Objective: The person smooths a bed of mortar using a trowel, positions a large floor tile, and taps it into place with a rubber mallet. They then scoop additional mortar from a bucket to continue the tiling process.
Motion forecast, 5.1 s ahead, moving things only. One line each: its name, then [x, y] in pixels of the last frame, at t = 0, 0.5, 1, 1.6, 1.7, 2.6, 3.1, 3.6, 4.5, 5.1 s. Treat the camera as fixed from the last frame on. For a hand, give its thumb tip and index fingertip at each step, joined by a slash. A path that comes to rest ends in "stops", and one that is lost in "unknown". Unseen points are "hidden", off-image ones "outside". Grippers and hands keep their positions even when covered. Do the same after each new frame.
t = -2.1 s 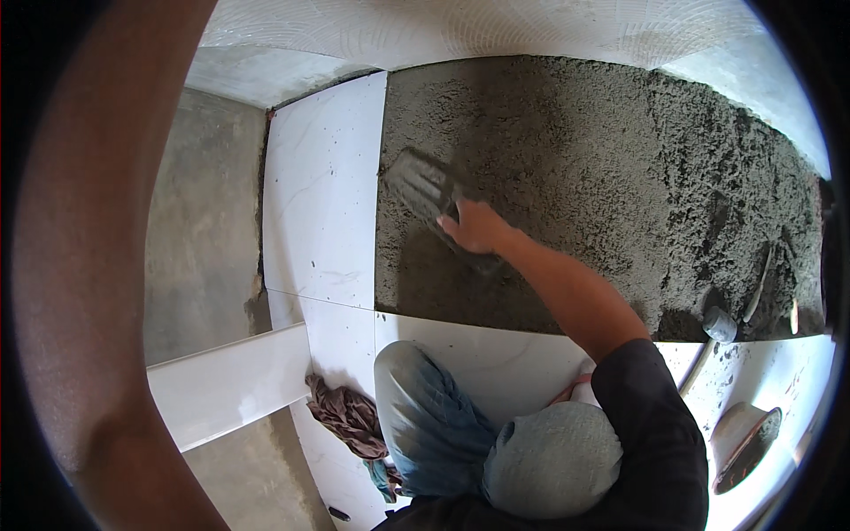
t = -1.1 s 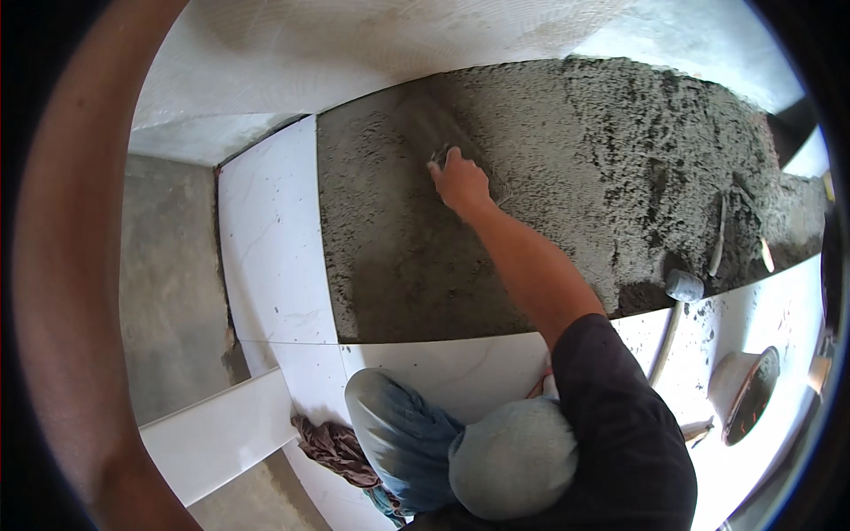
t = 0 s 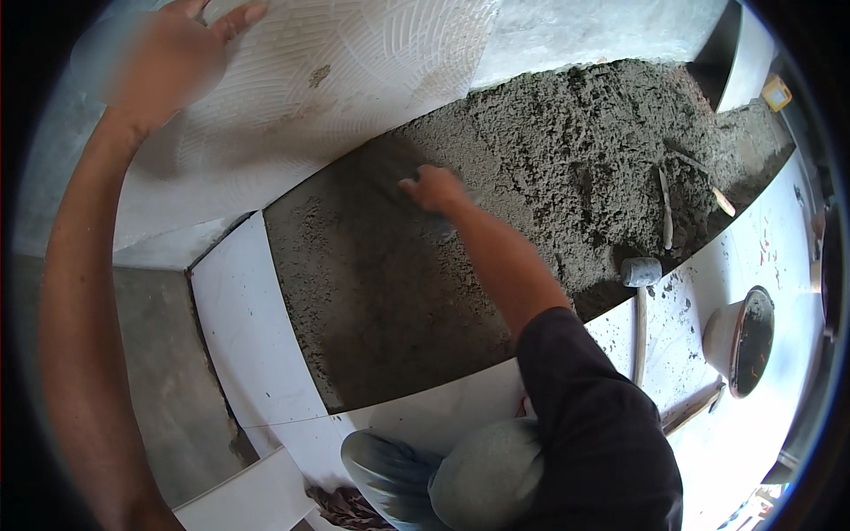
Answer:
flat rectangular steel trowel: [417, 187] [336, 240] [309, 232] [362, 215] [367, 210] [322, 229] [398, 193] [472, 161] [480, 157] [574, 161]
large white floor tile: [308, 90] [269, 110] [230, 127] [266, 103] [266, 106] [236, 127] [274, 101] [318, 84] [379, 78] [442, 244]
left hand: [255, 13]/[236, 7] [267, 6]/[249, 23] [264, 9]/[250, 20] [253, 4]/[234, 17] [256, 4]/[236, 17] [249, 10]/[218, 7] [249, 16]/[219, 35] [249, 35]/[217, 25] [248, 104]/[227, 100] [401, 360]/[408, 313]
right hand: [405, 182]/[423, 177] [331, 239]/[351, 220] [300, 235]/[320, 219] [356, 207]/[381, 193] [359, 213]/[383, 202] [321, 227]/[342, 214] [396, 191]/[422, 180] [471, 158]/[491, 162] [480, 153]/[497, 151] [576, 165]/[595, 159]

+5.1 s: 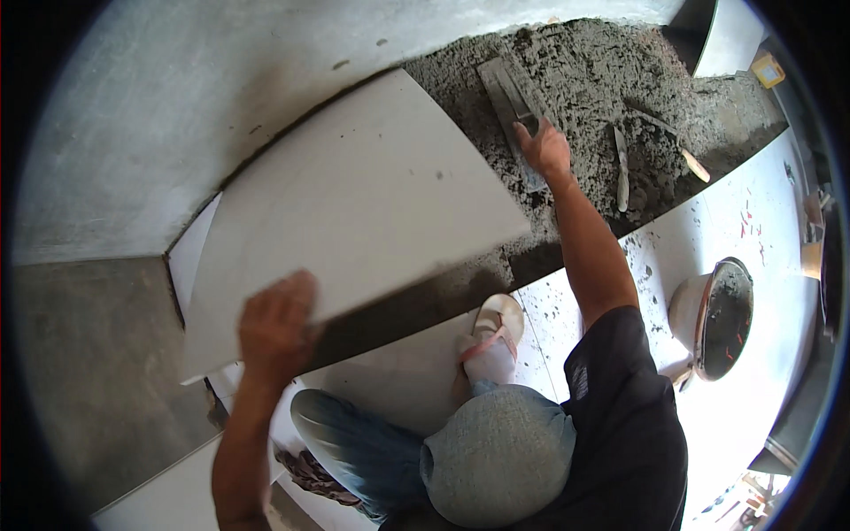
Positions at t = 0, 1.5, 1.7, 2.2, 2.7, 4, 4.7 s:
large white floor tile: [345, 212] [359, 226] [354, 224] [362, 235] [354, 236] [369, 223] [350, 236]
rubber mallet with wooden handle: [578, 266] [578, 266] [578, 266] [578, 266] [578, 266] [578, 266] [483, 243]
left hand: [316, 322]/[309, 278] [284, 350]/[283, 346] [279, 355]/[281, 352] [281, 356]/[285, 359] [311, 379]/[285, 374] [396, 276]/[377, 247] [438, 327]/[421, 290]
right hand: [517, 126]/[542, 119] [492, 213]/[506, 217] [491, 214]/[507, 218] [496, 224]/[512, 221] [469, 164]/[490, 164] [588, 269]/[612, 245] [516, 280]/[532, 279]

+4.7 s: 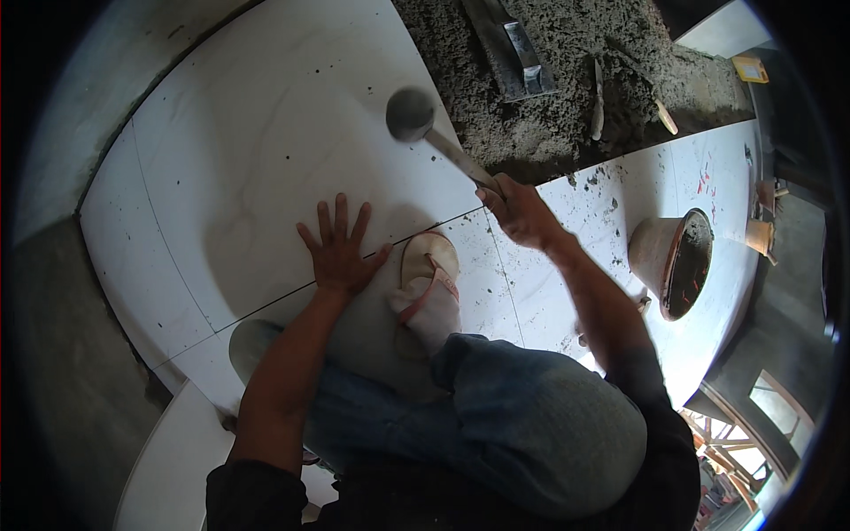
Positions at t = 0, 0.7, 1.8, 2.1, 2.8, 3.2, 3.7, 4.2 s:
rubber mallet with wooden handle: [448, 149] [407, 123] [378, 90] [377, 114] [356, 133] [368, 116] [307, 102] [296, 57]
left hand: [384, 248]/[364, 205] [302, 102]/[273, 76] [260, 96]/[243, 73] [301, 229]/[274, 200] [245, 271]/[227, 308] [197, 271]/[193, 308] [168, 122]/[144, 131] [160, 107]/[137, 119]
right hand: [485, 194]/[500, 195] [435, 174]/[455, 175] [415, 127]/[437, 133] [416, 151]/[438, 150] [405, 163]/[422, 161] [411, 145]/[431, 146] [360, 127]/[374, 126] [340, 80]/[353, 83]

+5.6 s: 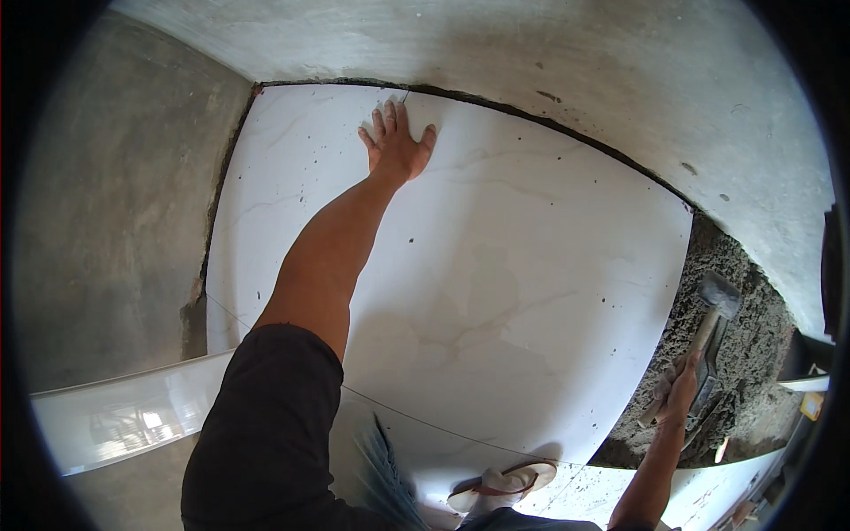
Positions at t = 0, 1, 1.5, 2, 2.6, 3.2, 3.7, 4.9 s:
rubber mallet with wooden handle: [705, 328] [669, 243] [657, 297] [636, 358] [671, 342] [645, 335] [658, 329] [620, 456]
left hand: [429, 128]/[397, 103] [424, 137]/[412, 107] [609, 370]/[629, 338] [524, 162]/[530, 140] [443, 89]/[434, 65] [418, 94]/[418, 72] [321, 248]/[300, 230] [327, 324]/[304, 301]
right hand: [697, 351]/[678, 365] [660, 290]/[661, 297] [686, 304]/[684, 306] [633, 405]/[622, 415] [653, 397]/[646, 402] [634, 381]/[625, 387] [638, 375]/[626, 372] [608, 474]/[588, 486]

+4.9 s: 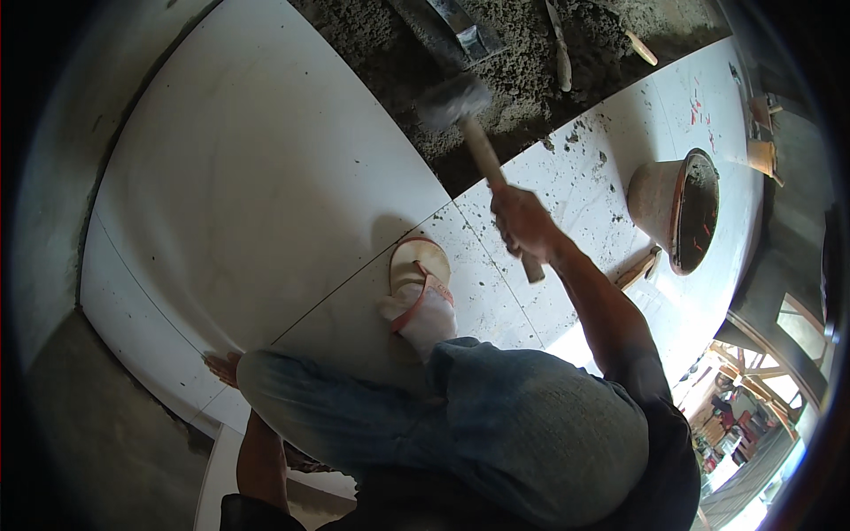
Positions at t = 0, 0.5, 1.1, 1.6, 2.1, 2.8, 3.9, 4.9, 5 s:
flat rectangular steel trowel: [449, 21] [449, 21] [449, 21] [449, 21] [449, 21] [449, 21] outside [545, 38] [538, 34]
rubber mallet with wooden handle: [481, 153] [469, 106] [463, 128] [429, 113] [258, 209] [134, 134] [246, 13] outside [567, 13]
left hand: [225, 347]/[203, 353] [274, 366]/[248, 376] [263, 363]/[240, 375] [326, 389]/[305, 367] [207, 294]/[184, 300] [130, 194]/[110, 199] [182, 116]/[158, 110] [264, 35]/[242, 17] [270, 52]/[247, 30]
right hand: [495, 181]/[498, 214] [491, 124]/[485, 150] [480, 141]/[486, 169] [457, 133]/[467, 164] [306, 205]/[315, 188] [160, 141]/[185, 130] [267, 33]/[299, 40] [554, 31]/[582, 42] [571, 48]/[594, 63]

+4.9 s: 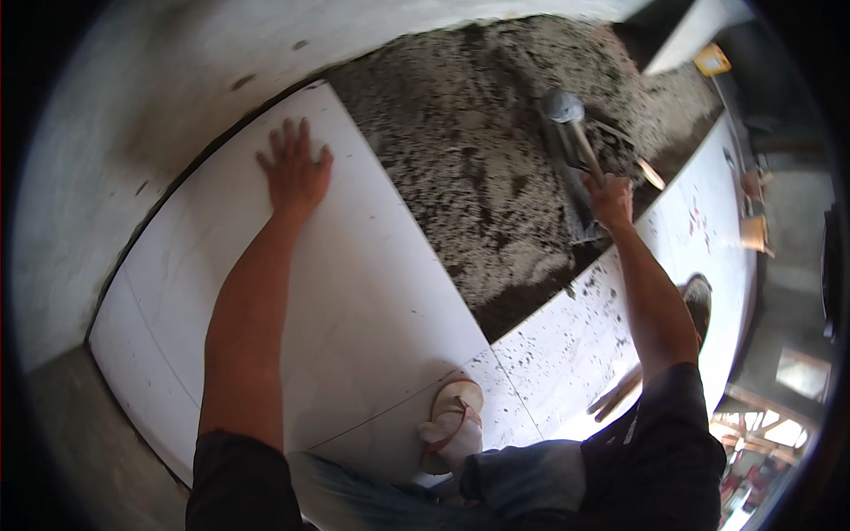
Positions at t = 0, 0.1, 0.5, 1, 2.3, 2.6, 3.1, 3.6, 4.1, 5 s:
flat rectangular steel trowel: [574, 179] [568, 176] [568, 176] [567, 173] [444, 116] [540, 138] [454, 211] [533, 160] stops
rubber mallet with wooden handle: [580, 142] [596, 157] [628, 255] [633, 247] [633, 247] [633, 247] [633, 247] [633, 247] [635, 257] [317, 149]
left hand: [325, 148]/[303, 120] [330, 170]/[309, 139] [348, 275]/[326, 239] [250, 241]/[218, 224] [225, 260]/[194, 249] [237, 268]/[208, 252] [326, 357]/[293, 336] [322, 371]/[292, 350] [427, 301]/[412, 258] [315, 214]/[275, 188]
right hand: [584, 176]/[605, 183] [597, 194]/[613, 203] [616, 279]/[625, 293] [574, 163]/[589, 154] [452, 100]/[466, 107] [553, 151]/[538, 144] [472, 220]/[475, 218] [582, 182]/[609, 164] [611, 278]/[640, 263] [341, 195]/[365, 198]

